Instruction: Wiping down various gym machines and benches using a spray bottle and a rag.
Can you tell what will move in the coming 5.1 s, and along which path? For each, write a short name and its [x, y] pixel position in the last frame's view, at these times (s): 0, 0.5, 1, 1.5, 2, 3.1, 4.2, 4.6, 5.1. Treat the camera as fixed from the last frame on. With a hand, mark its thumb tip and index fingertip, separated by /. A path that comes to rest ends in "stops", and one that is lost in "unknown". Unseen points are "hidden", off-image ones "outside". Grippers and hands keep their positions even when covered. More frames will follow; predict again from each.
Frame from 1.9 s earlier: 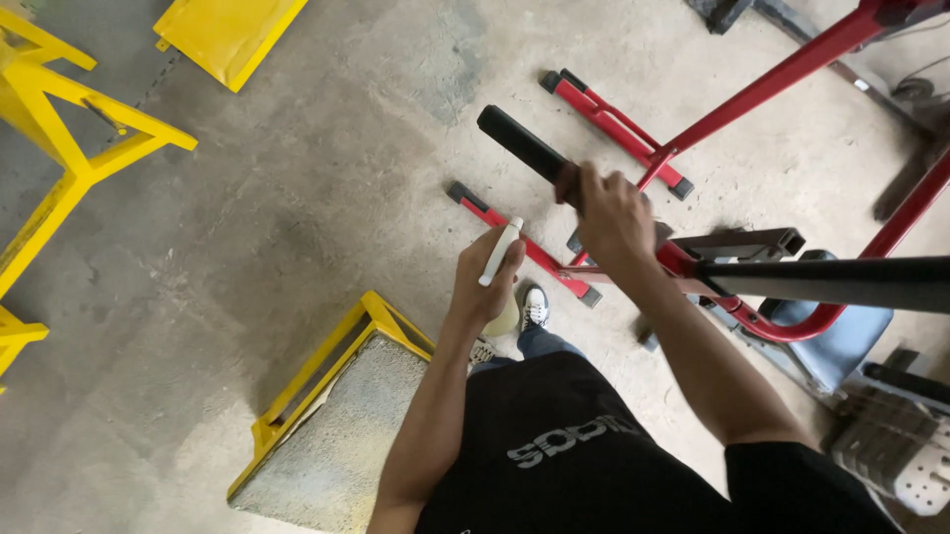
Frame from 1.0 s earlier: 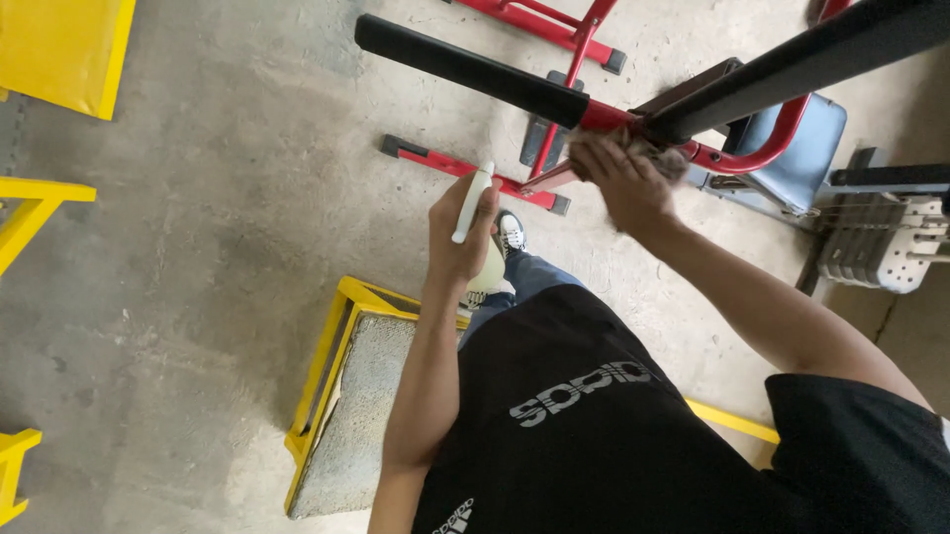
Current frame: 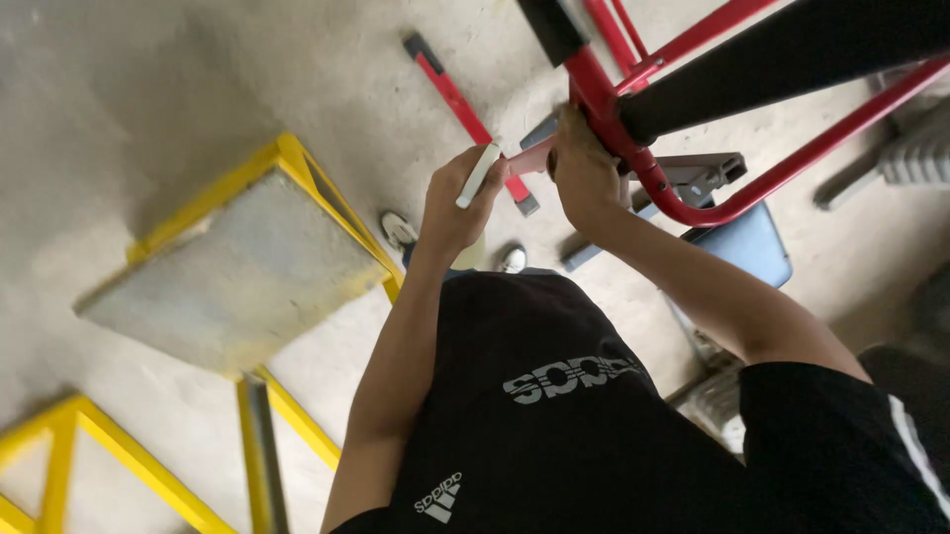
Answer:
translucent spray bottle with white trigger: [473, 205] [483, 256] [473, 217] [477, 216] [481, 206] [453, 189] [422, 152] [421, 117] [411, 89]
brown patterned rag: [586, 148] [571, 146] [546, 156] [520, 187] [526, 203] [490, 163] [495, 146] [460, 91] [475, 121]
left hand: [501, 163]/[500, 167] [497, 221]/[495, 216] [478, 190]/[482, 197] [483, 192]/[487, 201] [492, 188]/[492, 195] [459, 169]/[463, 174] [420, 130]/[428, 136] [417, 95]/[425, 103] [409, 65]/[418, 78]
right hand: [586, 164]/[570, 133] [585, 153]/[565, 136] [551, 161]/[536, 146] [524, 194]/[506, 176] [522, 206]/[527, 194] [494, 177]/[499, 153] [493, 131]/[503, 124] [455, 90]/[461, 69] [477, 103]/[476, 104]

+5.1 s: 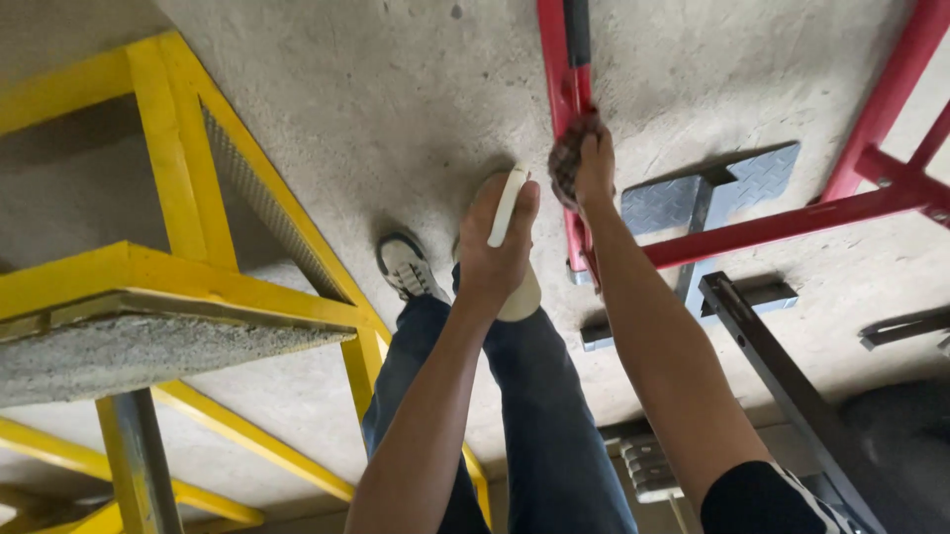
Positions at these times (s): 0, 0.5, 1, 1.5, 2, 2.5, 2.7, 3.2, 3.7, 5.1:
translucent spray bottle with white trigger: [512, 242] [517, 188] [519, 123] [493, 123] [493, 109] [491, 117] [490, 121] [490, 96] [478, 108] outside
brown patterned rag: [572, 160] [551, 30] [562, 38] outside outside [537, 11] outside outside outside [25, 435]
left hand: [534, 188]/[536, 194] [548, 114]/[552, 131] [553, 43]/[556, 67] [520, 41]/[525, 78] [497, 1]/[518, 32] [513, 19]/[525, 48] [512, 24]/[524, 59] outside/[521, 25] [482, 2]/[499, 10] outside
right hand: [591, 133]/[586, 122] [556, 9]/outside [565, 39]/[577, 6] [525, 47]/outside [530, 49]/outside [528, 50]/outside [522, 23]/outside [530, 12]/outside [480, 18]/outside [7, 463]/outside

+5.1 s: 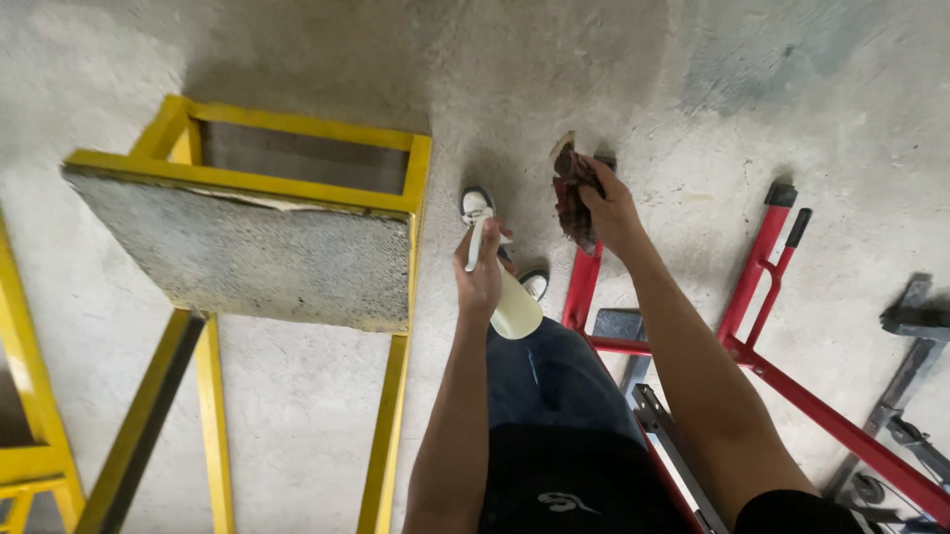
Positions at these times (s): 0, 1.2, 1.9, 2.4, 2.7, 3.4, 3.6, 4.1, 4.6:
translucent spray bottle with white trigger: [500, 282] outside outside outside outside outside outside outside outside
brown patterned rag: [573, 193] outside outside outside outside outside outside outside outside
left hand: [489, 221]/[502, 221] outside outside outside outside outside outside outside outside
right hand: [583, 191]/[575, 160] outside outside outside outside outside outside outside outside

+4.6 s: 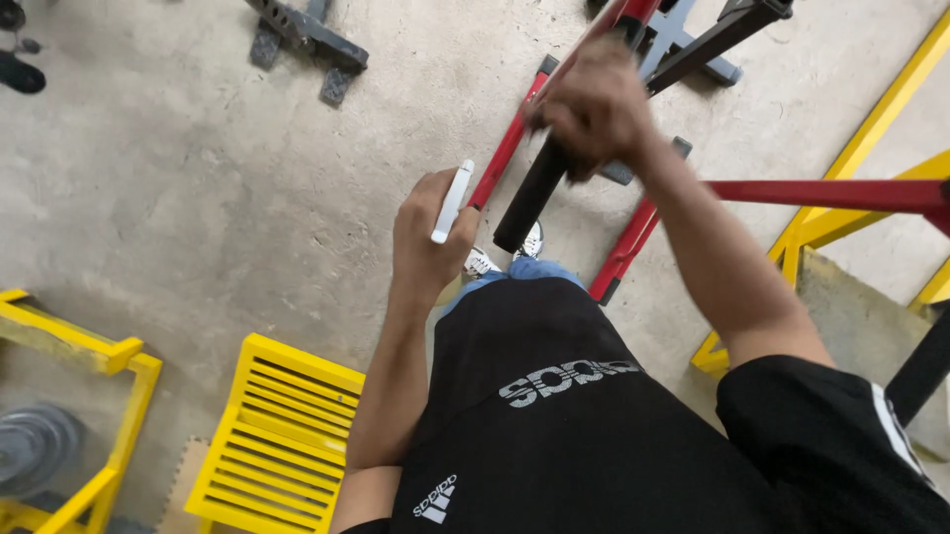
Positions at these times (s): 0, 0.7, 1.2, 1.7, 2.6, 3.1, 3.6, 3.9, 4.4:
translucent spray bottle with white trigger: [447, 233] [456, 202] [557, 115] [711, 72] [781, 30] [722, 49] [666, 87] [670, 82] [669, 96]
brown patterned rag: [576, 101] [570, 106] [622, 14] outside outside outside outside [665, 14] outside
left hand: [463, 210]/[462, 174] [472, 181]/[480, 147] [587, 81]/[581, 49] outside/[744, 17] outside outside [705, 15]/[679, 25] [707, 11]/[685, 9] [710, 24]/[692, 33]
right hand: [547, 110]/[549, 119] [556, 98]/[555, 86] [629, 28]/[622, 3] outside outside outside outside [657, 26]/[638, 1] outside

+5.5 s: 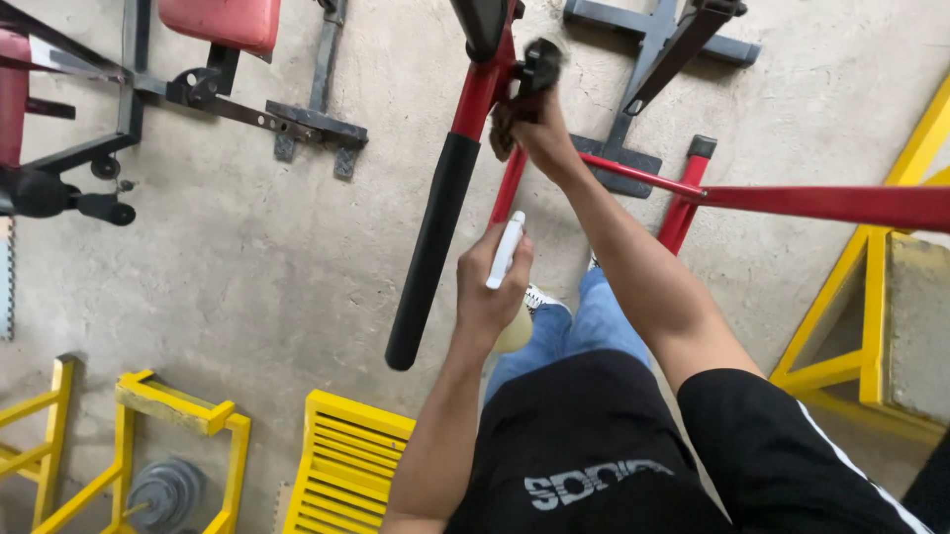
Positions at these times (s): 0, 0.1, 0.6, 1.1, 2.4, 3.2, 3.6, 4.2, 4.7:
translucent spray bottle with white trigger: [508, 282] [518, 266] [543, 194] [530, 202] [525, 225] [503, 247] [498, 277] [485, 304] [478, 312]
brown patterned rag: [512, 116] [514, 81] [511, 90] [520, 128] [521, 171] [513, 165] [493, 229] [479, 254] [481, 261]
left hand: [526, 238]/[526, 234] [533, 225]/[531, 221] [551, 162]/[546, 170] [532, 177]/[532, 179] [518, 204]/[521, 204] [496, 229]/[503, 232] [489, 258]/[494, 263] [473, 287]/[480, 293] [466, 297]/[473, 301]
right hand: [515, 129]/[528, 74] [494, 119]/[512, 62] [491, 126]/[510, 67] [504, 139]/[518, 106] [519, 183]/[516, 171] [506, 186]/[506, 181] [484, 249]/[482, 241] [476, 273]/[474, 264] [473, 274]/[479, 268]

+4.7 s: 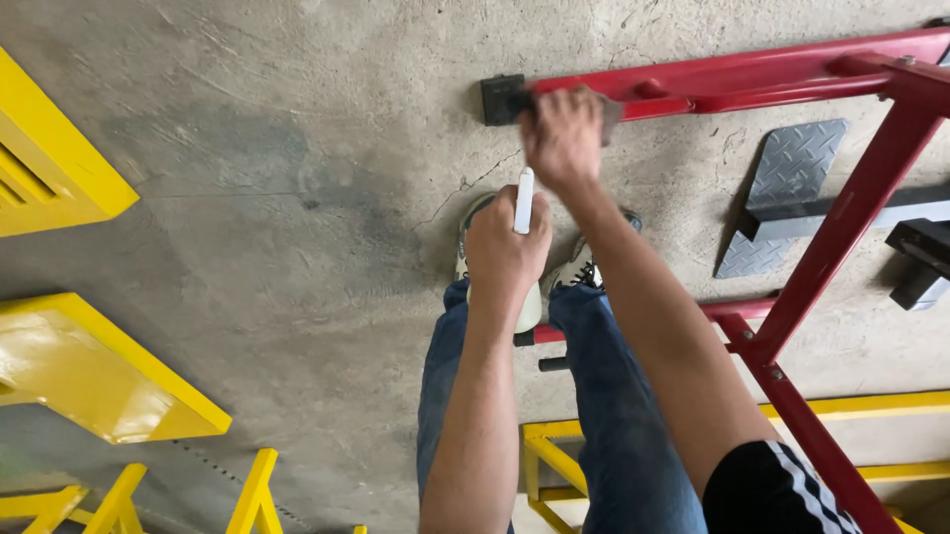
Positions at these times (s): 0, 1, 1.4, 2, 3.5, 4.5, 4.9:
translucent spray bottle with white trigger: [522, 248] [521, 256] [519, 258] [529, 251] [359, 452] outside outside
brown patterned rag: [576, 113] [534, 125] [612, 96] [611, 73] [415, 217] hidden hidden
left hand: [543, 197]/[532, 207] [537, 205]/[527, 207] [534, 208]/[529, 216] [547, 204]/[539, 207] [342, 408]/[355, 395] outside unknown
right hand: [536, 110]/[549, 112] [532, 172]/[526, 143] [592, 137]/[597, 102] [579, 111]/[584, 72] [449, 248]/[413, 223] unknown

